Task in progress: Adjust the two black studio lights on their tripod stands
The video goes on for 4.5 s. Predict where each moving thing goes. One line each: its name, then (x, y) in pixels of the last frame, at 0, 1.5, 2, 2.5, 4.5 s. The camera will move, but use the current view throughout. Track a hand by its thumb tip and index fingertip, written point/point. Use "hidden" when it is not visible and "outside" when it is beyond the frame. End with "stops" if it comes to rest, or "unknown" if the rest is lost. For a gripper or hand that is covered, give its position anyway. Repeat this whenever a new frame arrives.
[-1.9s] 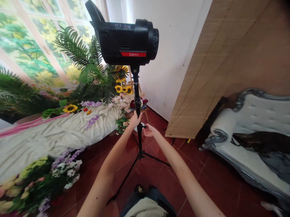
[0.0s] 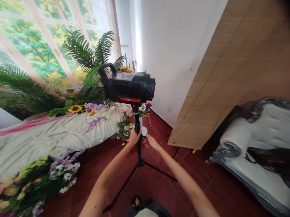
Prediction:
right hand: (146, 134)/(144, 139) (144, 134)/(144, 140) (145, 136)/(145, 137) (143, 140)/(144, 138) outside

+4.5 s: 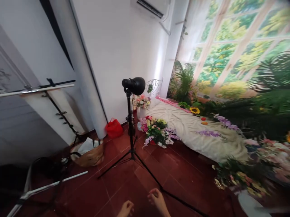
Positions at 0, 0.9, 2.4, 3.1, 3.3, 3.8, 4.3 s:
black studio lamp with dome reflector: (135, 86) (135, 86) (135, 87) (136, 83) (137, 70) (135, 60) (136, 65)
left hand: (138, 201)/(133, 206) (130, 122)/(127, 120) (129, 120)/(127, 115) (131, 124)/(130, 121) (131, 123)/(131, 121) (132, 119)/(132, 120) (133, 119)/(131, 121)
right hand: (150, 192)/(151, 193) (137, 127)/(136, 129) (133, 122)/(135, 120) (126, 116)/(128, 115) (125, 108)/(127, 108) (124, 103)/(126, 102) (126, 110)/(127, 107)

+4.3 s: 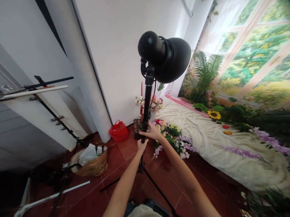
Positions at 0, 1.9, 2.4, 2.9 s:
right hand: (142, 133)/(143, 126) (150, 138)/(149, 136) (148, 137)/(148, 138) (148, 140)/(146, 142)

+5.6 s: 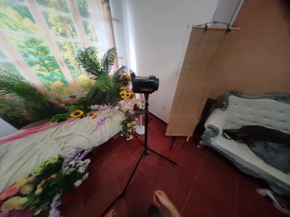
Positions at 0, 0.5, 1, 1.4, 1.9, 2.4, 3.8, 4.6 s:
black studio light with red ZHEYU label: (145, 84) (145, 84) (145, 84) (145, 84) (144, 85) (144, 84) (144, 83) (146, 61)
right hand: (153, 190)/(155, 197) (162, 166)/(163, 171) (159, 129)/(158, 130) (151, 116)/(151, 118) (152, 120)/(151, 119) (152, 115)/(150, 116) (143, 108)/(145, 108) (142, 95)/(144, 97)

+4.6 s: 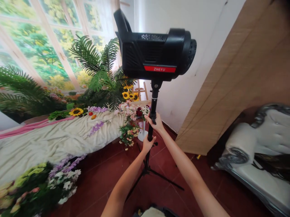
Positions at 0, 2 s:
black studio light with red ZHEYU label: (156, 55) (147, 62)
right hand: (145, 116)/(148, 117) (158, 141)/(157, 146)

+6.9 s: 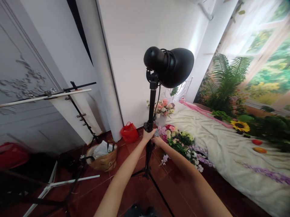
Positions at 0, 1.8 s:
black studio lamp with dome reflector: (169, 66) (170, 47)
left hand: (156, 129)/(154, 131) (156, 124)/(155, 125)
right hand: (154, 144)/(152, 142) (158, 153)/(155, 142)

